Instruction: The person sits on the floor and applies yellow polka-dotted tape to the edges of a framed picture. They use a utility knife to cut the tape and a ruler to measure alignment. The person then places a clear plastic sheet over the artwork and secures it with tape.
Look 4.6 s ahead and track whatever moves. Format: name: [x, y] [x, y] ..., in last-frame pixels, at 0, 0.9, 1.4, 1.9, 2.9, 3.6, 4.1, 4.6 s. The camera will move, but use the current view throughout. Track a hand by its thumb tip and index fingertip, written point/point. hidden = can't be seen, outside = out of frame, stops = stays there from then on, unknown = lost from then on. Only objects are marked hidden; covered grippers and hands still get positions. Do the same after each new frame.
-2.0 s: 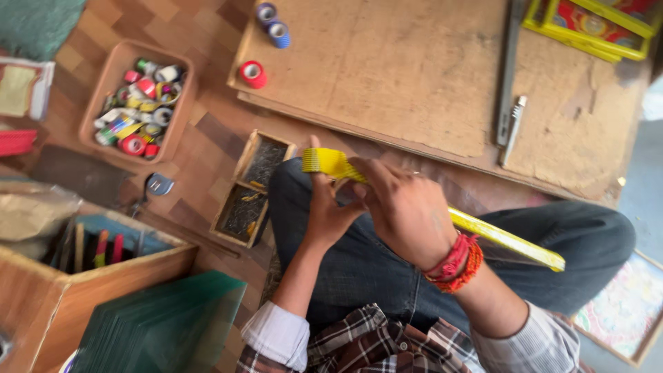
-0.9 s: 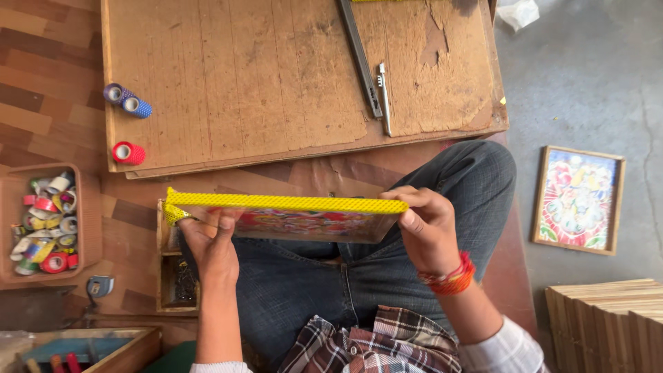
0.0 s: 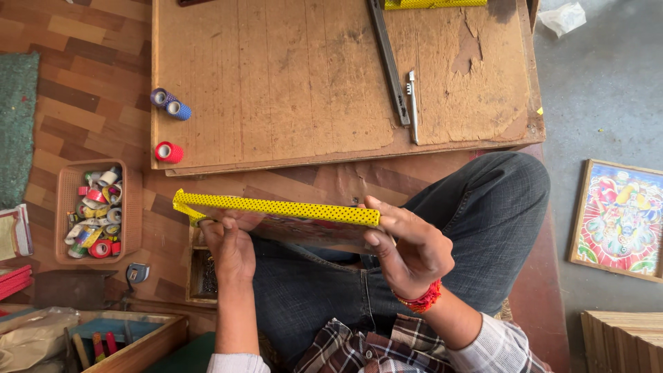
framed deity picture: [290, 223] [328, 216] [346, 194] [334, 191] [320, 198] [320, 204] [324, 203] [316, 208]
yellow polka-dot tape roll: [195, 214] [319, 154] [172, 130] [207, 123] [209, 134] [210, 135] [201, 142] [207, 146]
left hand: [227, 225]/[216, 210] [301, 190]/[304, 178] [205, 152]/[186, 95] [266, 135]/[200, 92] [267, 143]/[214, 104] [256, 145]/[203, 104] [264, 149]/[189, 110] [262, 151]/[196, 116]
right hand: [369, 231]/[390, 211] [358, 227]/[359, 211] [375, 203]/[382, 186] [384, 197]/[392, 178] [427, 198]/[407, 152] [287, 163]/[304, 135] [347, 161]/[355, 155] [319, 186]/[297, 147]

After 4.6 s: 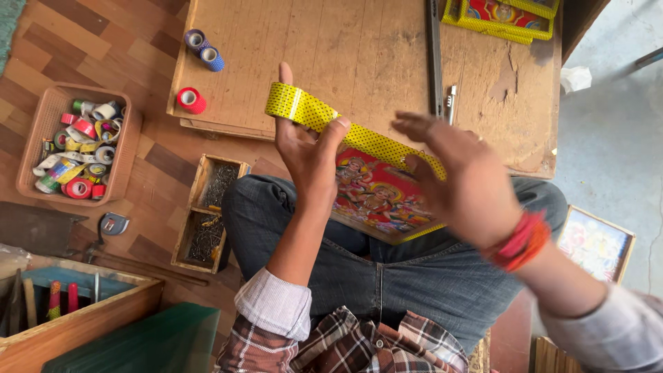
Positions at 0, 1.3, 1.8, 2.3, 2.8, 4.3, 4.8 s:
framed deity picture: [383, 192] [378, 194] [396, 207] [394, 208] [396, 213] [394, 215] [390, 216]
yellow polka-dot tape roll: [287, 103] [253, 119] [267, 133] [270, 134] [267, 137] stops
thin clear glass strip: hidden hidden hidden [455, 87] [450, 101] [462, 117] [472, 109]
left hand: [345, 122]/[282, 68] [311, 137]/[244, 83] [324, 154]/[258, 100] [328, 154]/[261, 99] [325, 158]/[264, 104] stops
right hand: [405, 169]/[399, 126] [498, 156]/[501, 141] [452, 122]/[461, 104] [452, 130]/[446, 110] [418, 178]/[424, 131] [423, 182]/[430, 126] [426, 180]/[419, 117]

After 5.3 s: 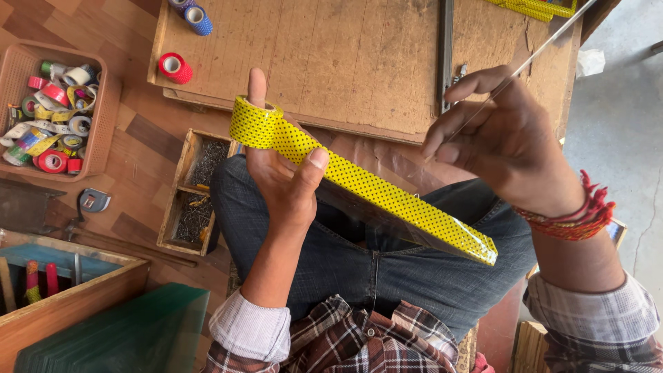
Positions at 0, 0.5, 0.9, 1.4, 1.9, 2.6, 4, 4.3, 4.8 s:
framed deity picture: [394, 212] [394, 212] [393, 209] [400, 203] [391, 182] [399, 192] [364, 204] [384, 202] [390, 206]
yellow polka-dot tape roll: [256, 122] [256, 124] [256, 122] [262, 113] [275, 91] [276, 90] [287, 120] [294, 121] [294, 132]
thin clear glass strip: [508, 81] [509, 106] hidden hidden hidden hidden hidden hidden hidden
left hand: [323, 153]/[255, 85] [322, 152]/[253, 85] [323, 151]/[253, 84] [328, 137]/[262, 74] [341, 117]/[281, 56] [342, 117]/[274, 50] [347, 159]/[289, 82] [357, 162]/[293, 83] [354, 170]/[291, 94]
right hand: [444, 159]/[449, 97] [453, 183]/[459, 142] [461, 159]/[485, 135] [499, 120]/[506, 91] [434, 195]/[443, 162] [481, 228]/[491, 203] [363, 173]/[342, 127] [401, 196]/[394, 159] [415, 204]/[440, 179]

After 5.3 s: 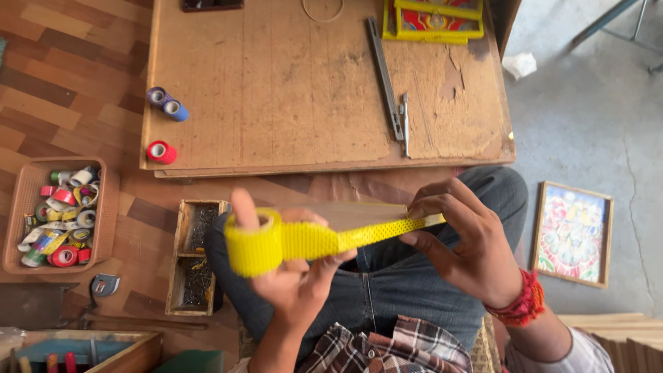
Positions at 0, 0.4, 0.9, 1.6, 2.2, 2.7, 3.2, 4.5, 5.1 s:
framed deity picture: [373, 233] [324, 245] [330, 245] [333, 260] [322, 253] [316, 242] [338, 215] [351, 196] [341, 201]
yellow polka-dot tape roll: [254, 241] [233, 302] [210, 291] [214, 271] [208, 272] [213, 272] [318, 160] [205, 154] [203, 163]
left hand: [343, 251]/[253, 195] [338, 291]/[232, 245] [317, 289]/[191, 244] [311, 285]/[203, 223] [301, 277]/[184, 235] [320, 267]/[205, 214] [391, 206]/[344, 124] [258, 154]/[196, 131] [258, 161]/[194, 141]
right hand: [401, 236]/[413, 212] [391, 274]/[399, 241] [406, 274]/[431, 228] [392, 269]/[401, 242] [388, 275]/[392, 246] [380, 263]/[378, 241] [389, 237]/[391, 207] [419, 199]/[420, 183] [441, 178]/[434, 160]

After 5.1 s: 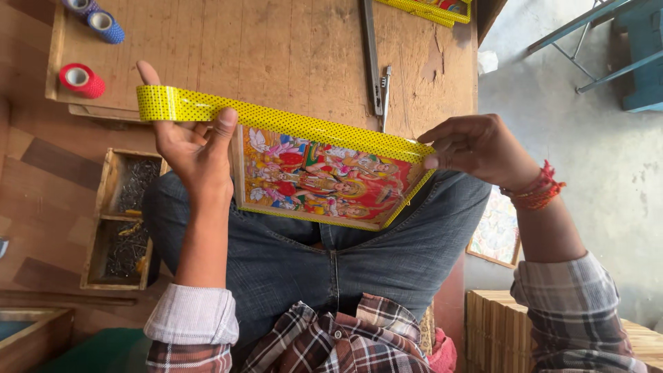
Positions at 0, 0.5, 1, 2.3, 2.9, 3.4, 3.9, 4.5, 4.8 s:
framed deity picture: [326, 174] [326, 176] [320, 175] [311, 186] [314, 195] [337, 204] [302, 200] [340, 203] [267, 247]
yellow polka-dot tape roll: [157, 104] [160, 108] [156, 103] [148, 140] [151, 159] [170, 169] [178, 166] [175, 168] outside
left hand: [235, 114]/[143, 72] [233, 114]/[149, 79] [198, 109]/[142, 68] [223, 143]/[125, 107] [218, 157]/[128, 127] [169, 177]/[168, 139] [226, 178]/[176, 135] [236, 187]/[159, 129] [268, 332]/[250, 327]
right hand: [429, 162]/[423, 142] [364, 163]/[343, 119] [270, 130]/[289, 115] [313, 184]/[299, 136] [355, 198]/[353, 160] [240, 187]/[221, 149] [284, 192]/[254, 156] [433, 224]/[439, 199] [389, 230]/[390, 211]

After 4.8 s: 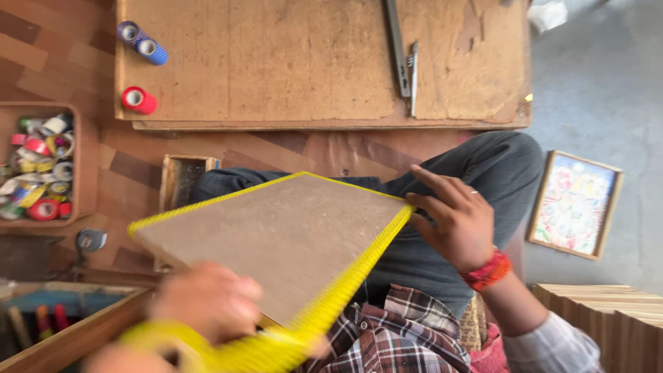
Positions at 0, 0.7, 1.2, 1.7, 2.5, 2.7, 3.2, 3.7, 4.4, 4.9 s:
framed deity picture: [280, 238] [291, 215] [357, 175] [351, 168] [344, 172] [343, 170] [345, 172] [340, 174] [335, 183] [331, 188]
yellow polka-dot tape roll: [166, 347] [373, 258] [176, 74] [211, 81] [217, 88] [216, 88] [213, 92] [217, 91] [208, 95] [210, 109]
left hand: [274, 317]/[259, 311] [396, 243]/[395, 197] [223, 114]/[198, 33] [292, 106]/[203, 40] [294, 103]/[209, 50] [295, 106]/[214, 52] [293, 106]/[207, 50] [290, 110]/[211, 49] [276, 121]/[198, 52] [281, 119]/[195, 71]
right hand: [411, 218]/[410, 199] [391, 239]/[391, 217] [427, 190]/[432, 173] [440, 175]/[444, 156] [447, 176]/[459, 147] [451, 167]/[458, 160] [463, 153]/[479, 126] [434, 176]/[413, 114] [366, 132]/[372, 124] [358, 154]/[350, 97]

